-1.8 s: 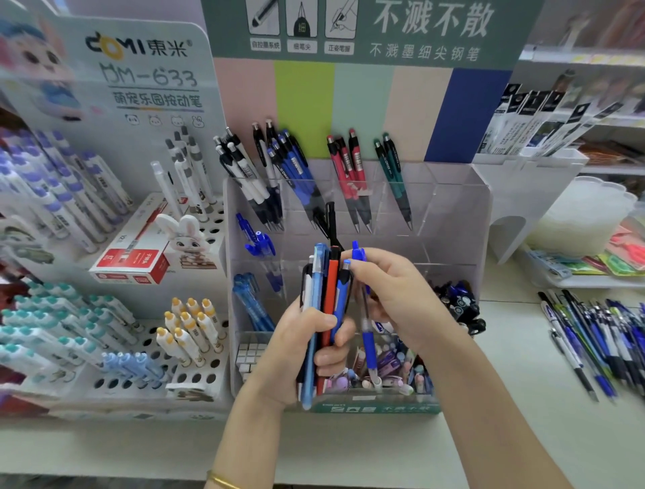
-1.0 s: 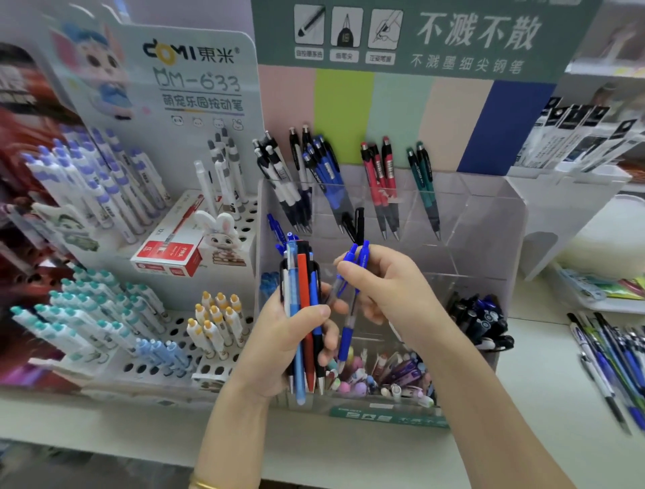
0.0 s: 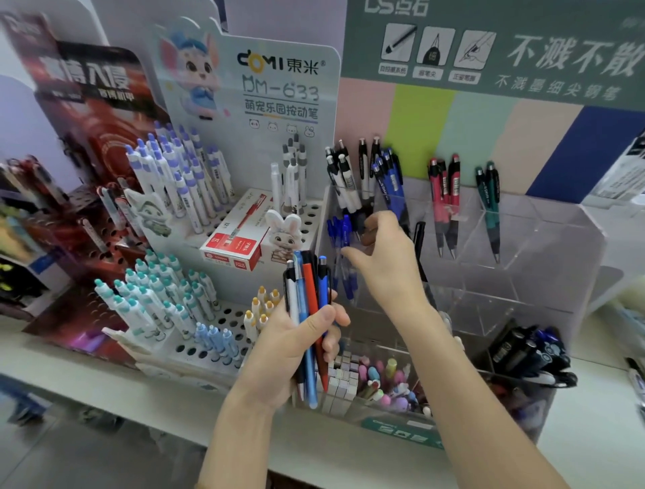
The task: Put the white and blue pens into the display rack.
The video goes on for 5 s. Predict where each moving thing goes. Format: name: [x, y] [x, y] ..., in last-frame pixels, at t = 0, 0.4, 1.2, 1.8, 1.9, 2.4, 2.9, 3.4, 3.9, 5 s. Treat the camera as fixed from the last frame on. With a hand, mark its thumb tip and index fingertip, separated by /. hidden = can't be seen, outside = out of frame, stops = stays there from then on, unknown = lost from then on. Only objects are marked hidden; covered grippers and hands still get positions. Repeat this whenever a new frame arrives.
blue pen with black grip: [324, 302] [331, 303] [370, 309] [443, 165] [443, 154] [395, 184] [401, 191] stops
pair of red pens: [314, 315] [322, 313] [383, 325] [381, 297] [380, 291] [362, 287] [367, 306] [377, 288] [405, 261] [387, 318]
light blue pen: [305, 329] [313, 338] [352, 324] [356, 302] [356, 297] [350, 296] [351, 320] [341, 340] [299, 351] [302, 323]
black pen: hidden hidden [364, 303] [368, 277] [368, 269] hidden hidden hidden [339, 312] [314, 319]
white pen with black grip: [293, 313] [302, 317] [341, 316] [345, 290] [345, 285] [336, 286] hidden hidden hidden [291, 322]
left hand: [342, 309]/[345, 303] [343, 316]/[347, 288] [384, 312]/[388, 294] [396, 286]/[388, 269] [394, 285]/[382, 268] [395, 285]/[388, 255] [388, 318]/[411, 308] [387, 328]/[396, 313] [344, 337]/[345, 332] [322, 313]/[330, 280]
right hand: [345, 242]/[364, 221] [357, 238]/[357, 224] [380, 278]/[375, 259] [467, 139]/[471, 138] [464, 131]/[467, 127] [409, 167]/[412, 170] [370, 248]/[368, 246] [382, 246]/[383, 248] [425, 234]/[420, 243] [375, 302]/[379, 296]

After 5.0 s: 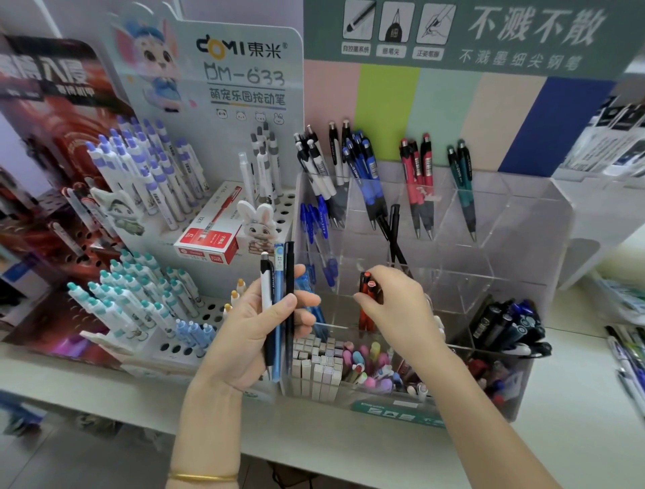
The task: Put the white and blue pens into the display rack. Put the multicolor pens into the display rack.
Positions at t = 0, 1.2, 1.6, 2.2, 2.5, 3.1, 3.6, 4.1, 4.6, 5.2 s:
pair of red pens: [367, 302] [345, 309] [345, 309] [345, 309] [345, 309] [345, 309] [345, 309] hidden hidden hidden
light blue pen: [277, 313] [349, 248] [309, 300] [307, 281] [307, 281] [307, 281] [307, 281] hidden hidden hidden
black pen: [289, 308] [266, 306] [280, 305] [431, 219] [408, 248] [397, 236] [397, 236] [397, 236] hidden hidden
white pen with black grip: [267, 313] [253, 317] [267, 316] [325, 292] [351, 292] [371, 294] [337, 140] [322, 164] hidden hidden
left hand: [297, 301]/[305, 268] [277, 302]/[292, 288] [292, 297]/[305, 286] [345, 288]/[361, 277] [367, 287]/[374, 286] [381, 282]/[395, 283] [332, 248]/[342, 232] [372, 267]/[389, 255] outside outside/[626, 371]
right hand: [354, 288]/[358, 281] [382, 220]/[381, 214] [308, 292]/[317, 283] [458, 185]/[450, 190] [404, 222]/[415, 211] [372, 265]/[372, 269] [327, 105]/[343, 94] [409, 146]/[403, 139] outside outside

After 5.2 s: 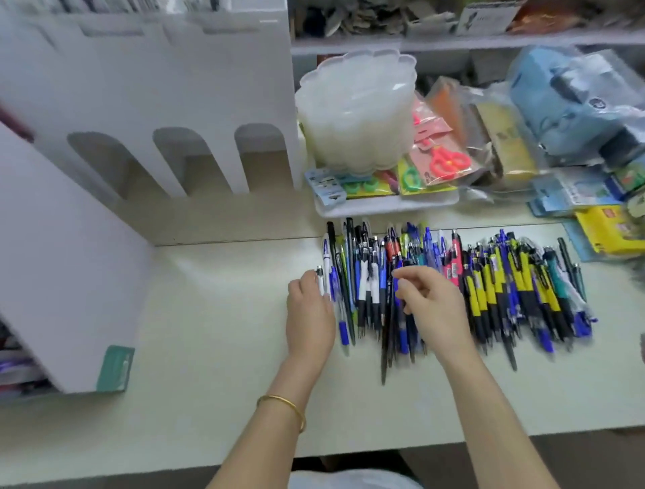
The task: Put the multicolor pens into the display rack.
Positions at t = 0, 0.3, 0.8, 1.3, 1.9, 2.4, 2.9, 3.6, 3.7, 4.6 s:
bunch of assorted pens: [341, 287] [341, 287] [341, 287] [335, 277] [335, 276] [336, 275] [336, 275] [337, 274] [337, 274] [325, 273]
left hand: [325, 297]/[316, 273] [327, 289]/[311, 267] [355, 254]/[321, 243] [350, 266]/[319, 251] [352, 268]/[320, 248] [356, 264]/[315, 239] [352, 265]/[315, 238] [356, 262]/[313, 236] [358, 262]/[313, 237] [350, 291]/[313, 258]
right hand: [403, 281]/[391, 272] [400, 263]/[388, 256] [396, 240]/[384, 233] [393, 246]/[381, 238] [393, 248]/[381, 240] [393, 249]/[381, 241] [395, 247]/[383, 240] [380, 258]/[363, 250] [375, 263]/[359, 257] [371, 283]/[364, 279]

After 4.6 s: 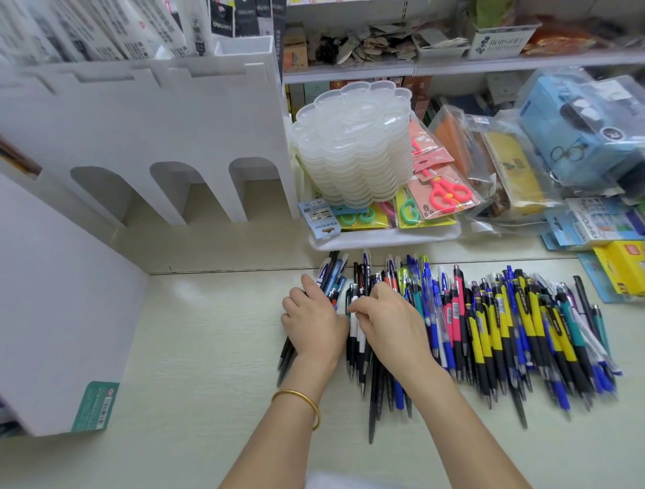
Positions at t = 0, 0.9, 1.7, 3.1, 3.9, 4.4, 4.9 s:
bunch of assorted pens: [316, 308] [312, 331] [307, 326] [307, 270] [322, 271] [314, 275] [314, 295]
light blue pen: hidden hidden hidden [330, 254] [346, 247] [336, 244] [339, 267]
light blue pen: hidden hidden hidden [277, 224] [285, 211] [280, 201] [294, 239]
lime green pen: hidden hidden hidden [309, 216] [330, 215] [322, 202] [337, 218]
red pen: hidden [305, 369] hidden [323, 290] [332, 276] [329, 282] [315, 287]
black pen: hidden hidden hidden [254, 209] [272, 201] hidden hidden
left hand: [342, 328]/[306, 291] [326, 341]/[314, 319] [312, 334]/[297, 328] [349, 290]/[299, 230] [368, 284]/[333, 230] [363, 285]/[326, 232] [378, 326]/[334, 244]
right hand: [363, 322]/[355, 318] [372, 302]/[362, 294] [371, 338]/[360, 328] [369, 257]/[306, 252] [342, 256]/[316, 240] [356, 259]/[313, 247] [337, 269]/[304, 248]

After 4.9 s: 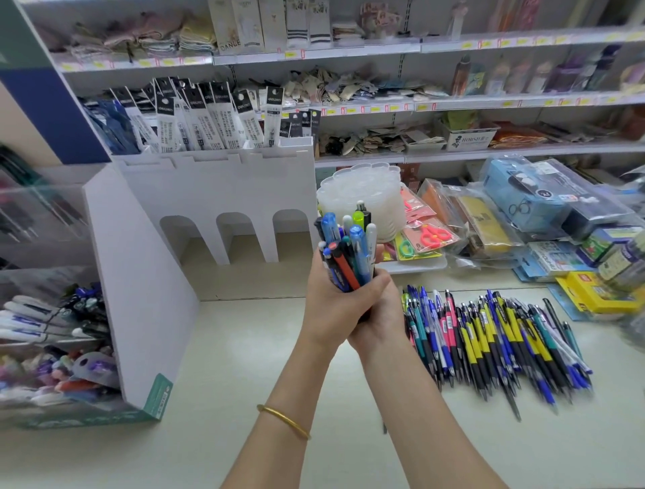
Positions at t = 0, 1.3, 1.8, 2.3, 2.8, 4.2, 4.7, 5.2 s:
bunch of assorted pens: [348, 267] [5, 403] outside outside outside outside outside outside
light blue pen: [361, 257] [31, 380] outside outside outside outside stops
light blue pen: [334, 240] outside outside outside outside outside stops
lime green pen: [359, 227] [16, 369] outside outside outside outside outside outside
red pen: [346, 270] [5, 409] outside outside outside outside outside outside
left hand: [387, 281]/[357, 244] [17, 384]/[53, 353] outside outside outside outside outside outside
right hand: [358, 264]/[338, 248] outside outside outside outside outside outside outside

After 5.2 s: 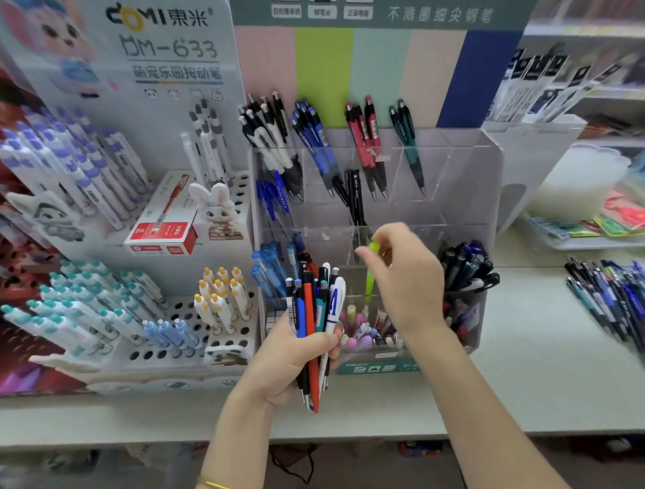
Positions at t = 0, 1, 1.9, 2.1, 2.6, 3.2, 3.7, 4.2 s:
bunch of assorted pens: [313, 333] [302, 314] [291, 296] [298, 304] [313, 324] [322, 324] [324, 324] [330, 323]
lime green pen: [371, 270] [357, 279] stops
red pen: [311, 338] [331, 285] hidden hidden [303, 261] stops
black pen: hidden hidden [275, 278] [285, 274] [341, 231] [388, 270] [388, 262] [397, 247]
black pen: hidden hidden hidden hidden [308, 290] [320, 285] [328, 279] [349, 259]
left hand: [346, 340]/[341, 327] [337, 307]/[332, 305] [321, 310]/[312, 295] [328, 315]/[322, 294] [345, 324]/[334, 321] [361, 334]/[347, 321] [367, 337]/[348, 321] [372, 340]/[356, 321]
right hand: [355, 250]/[373, 250] [349, 229]/[353, 227] [323, 232]/[317, 222] [294, 255]/[289, 248] [352, 176]/[348, 183] [331, 263]/[329, 262] [340, 243]/[335, 242] [349, 226]/[360, 233]

